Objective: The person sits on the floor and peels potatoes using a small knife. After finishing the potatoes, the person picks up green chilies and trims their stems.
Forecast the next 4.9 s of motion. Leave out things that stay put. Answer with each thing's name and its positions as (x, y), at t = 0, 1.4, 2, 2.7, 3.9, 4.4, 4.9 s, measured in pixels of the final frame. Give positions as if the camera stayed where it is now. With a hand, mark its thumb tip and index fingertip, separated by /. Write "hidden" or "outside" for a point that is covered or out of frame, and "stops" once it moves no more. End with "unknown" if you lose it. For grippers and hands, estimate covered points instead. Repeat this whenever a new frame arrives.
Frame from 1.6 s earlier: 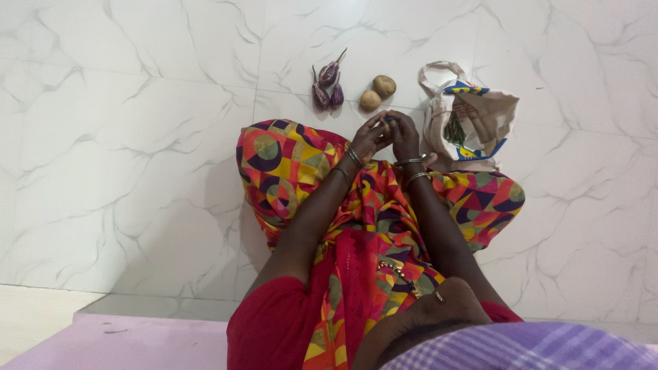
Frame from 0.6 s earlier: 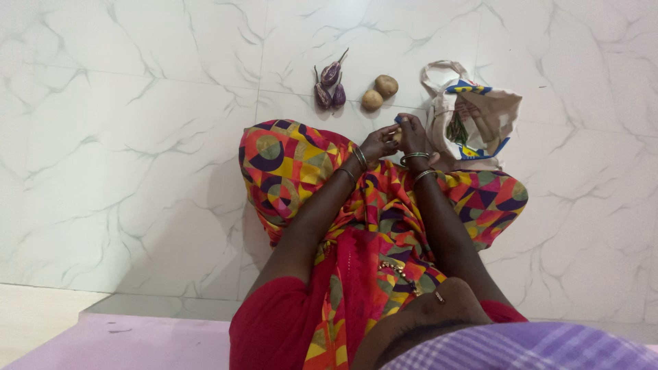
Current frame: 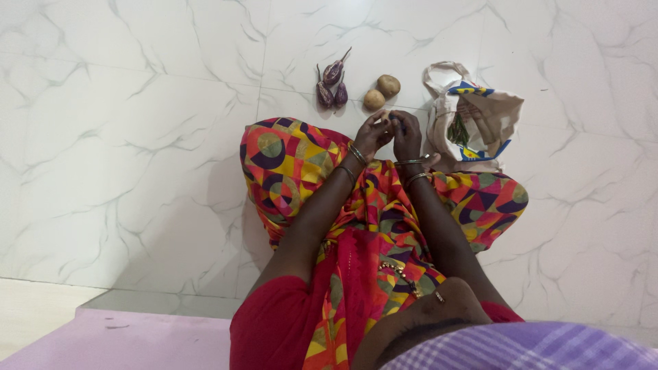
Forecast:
left hand: (387, 121)/(386, 110) (388, 126)/(389, 106) (391, 128)/(389, 108) (389, 126)/(383, 108) (391, 129)/(392, 114) (387, 127)/(391, 117) (394, 128)/(395, 120)
right hand: (395, 122)/(395, 114) (404, 118)/(401, 109) (402, 118)/(400, 110) (397, 121)/(394, 112) (404, 117)/(400, 109) (409, 116)/(404, 107) (403, 118)/(399, 109)

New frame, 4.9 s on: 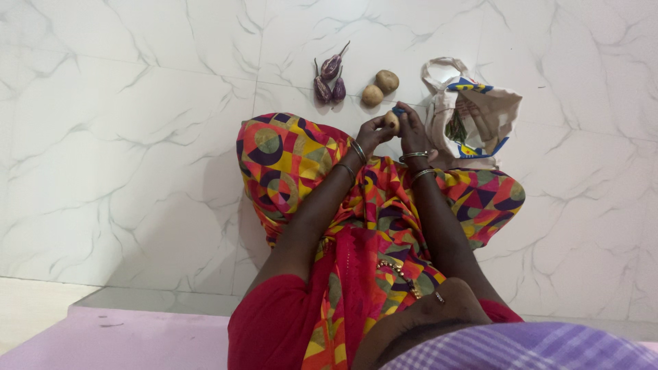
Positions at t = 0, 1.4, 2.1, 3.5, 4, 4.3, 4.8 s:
light brown potato: (391, 121) (392, 121) (386, 115) (387, 119) (378, 113) (385, 117) (386, 115)
small blue cloth: (397, 110) (399, 107) (394, 111) (395, 113) (389, 116) (395, 115) (392, 131)
left hand: (394, 124)/(395, 116) (394, 126)/(394, 114) (390, 124)/(389, 107) (390, 128)/(388, 110) (387, 120)/(381, 104) stops

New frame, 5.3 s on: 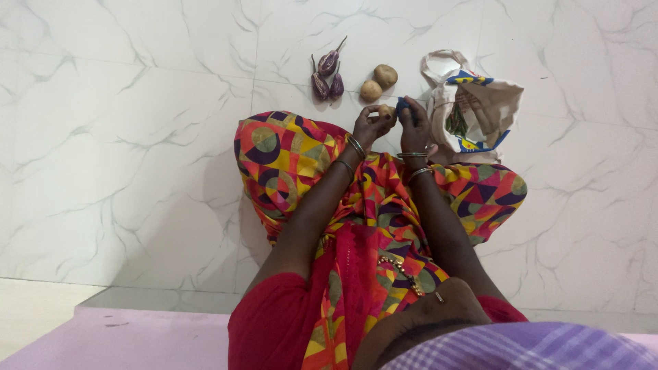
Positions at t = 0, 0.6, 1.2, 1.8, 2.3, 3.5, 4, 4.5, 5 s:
light brown potato: (386, 111) (372, 106) (374, 105) (388, 108) (389, 109) (393, 112) (380, 111) (377, 108) (384, 113)
small blue cloth: (401, 106) (391, 108) (381, 111) (399, 106) (396, 106) (403, 105) (389, 111) (392, 112) (395, 113)
left hand: (388, 117)/(381, 108) (372, 103)/(373, 104) (370, 101)/(374, 94) (388, 117)/(384, 99) (391, 119)/(387, 102) (392, 123)/(388, 101) (391, 123)/(381, 98) (390, 124)/(381, 102) (392, 125)/(386, 101)
right hand: (405, 111)/(407, 99) (387, 120)/(383, 104) (386, 120)/(385, 107) (401, 112)/(400, 100) (400, 113)/(399, 101) (406, 112)/(405, 100) (394, 117)/(391, 107) (389, 123)/(381, 112) (396, 116)/(393, 106)

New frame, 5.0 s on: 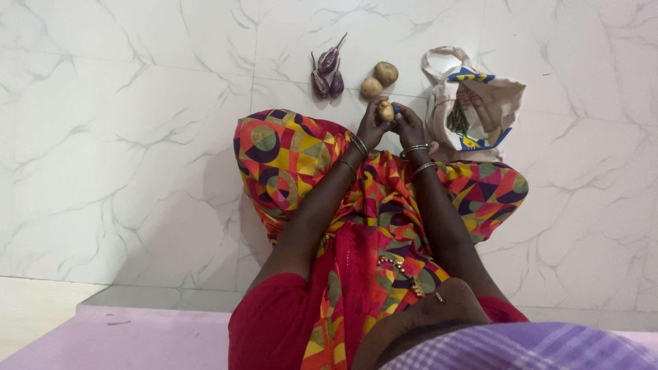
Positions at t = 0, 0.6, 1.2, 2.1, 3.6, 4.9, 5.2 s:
light brown potato: (386, 111) (390, 118) (376, 111) (376, 113) (380, 110) (379, 55) (383, 52)
small blue cloth: (396, 111) (396, 110) (387, 112) (388, 112) (393, 112) (430, 110) (528, 96)
left hand: (393, 123)/(387, 99) (396, 127)/(392, 104) (385, 112)/(374, 105) (385, 112)/(373, 106) (387, 107)/(376, 102) (381, 72)/(388, 49) (381, 91)/(382, 56)
right hand: (397, 114)/(394, 104) (400, 114)/(398, 104) (391, 119)/(389, 107) (392, 119)/(389, 107) (397, 118)/(395, 108) (438, 112)/(436, 103) (547, 81)/(539, 84)

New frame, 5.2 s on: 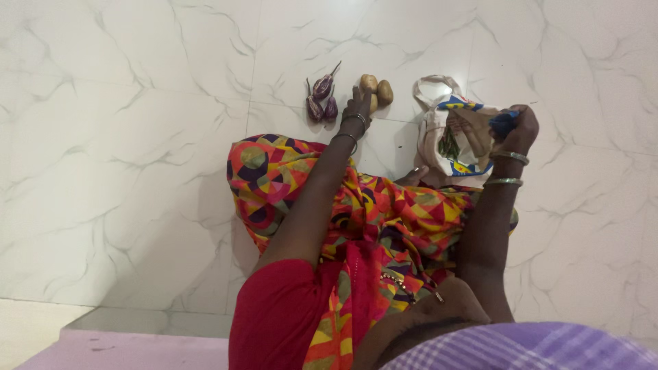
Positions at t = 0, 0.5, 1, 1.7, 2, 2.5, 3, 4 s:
small blue cloth: (503, 123) hidden hidden hidden (376, 153) (379, 138) (370, 141) hidden
green chili: hidden hidden hidden (396, 123) (389, 125) (377, 129) (366, 133) (369, 134)
left hand: (368, 120)/(369, 88) (407, 162)/(405, 147) (396, 179)/(391, 170) (379, 138)/(382, 142) (369, 141)/(377, 142) (375, 140)/(376, 136) (369, 127)/(369, 125) (371, 139)/(373, 129)
right hand: (518, 110)/(511, 112) (456, 124)/(459, 121) (441, 123)/(444, 117) (394, 125)/(395, 125) (366, 152)/(369, 148) (371, 139)/(380, 132) (368, 143)/(367, 135) (373, 140)/(368, 133)

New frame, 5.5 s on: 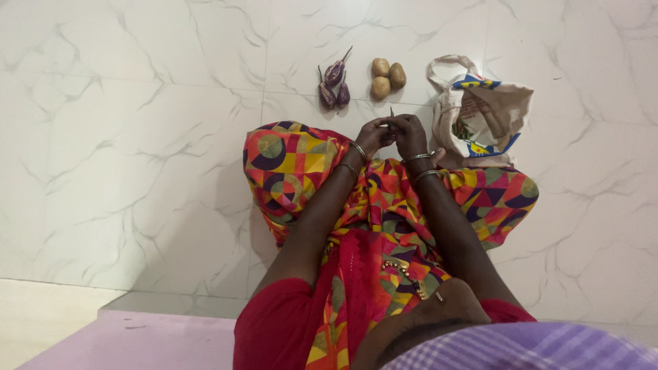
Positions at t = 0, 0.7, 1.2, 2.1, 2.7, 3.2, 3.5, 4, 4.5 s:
small blue cloth: hidden hidden hidden (401, 118) (404, 116) (397, 122) (388, 127) (398, 129) (411, 124)
green chili: (392, 118) (388, 119) (394, 117) (392, 122) (397, 126) (396, 134) (392, 132) (386, 128) (396, 125)
left hand: (390, 127)/(394, 120) (388, 129)/(391, 119) (387, 130)/(394, 121) (385, 129)/(392, 121) (389, 131)/(397, 123) (391, 126)/(394, 126) (381, 123)/(382, 121) (380, 120)/(381, 121) (393, 122)/(396, 125)
right hand: (396, 127)/(389, 118) (397, 123)/(395, 116) (393, 127)/(389, 119) (404, 121)/(403, 111) (405, 116)/(406, 110) (396, 123)/(397, 115) (383, 134)/(386, 120) (389, 132)/(395, 134) (401, 122)/(407, 124)

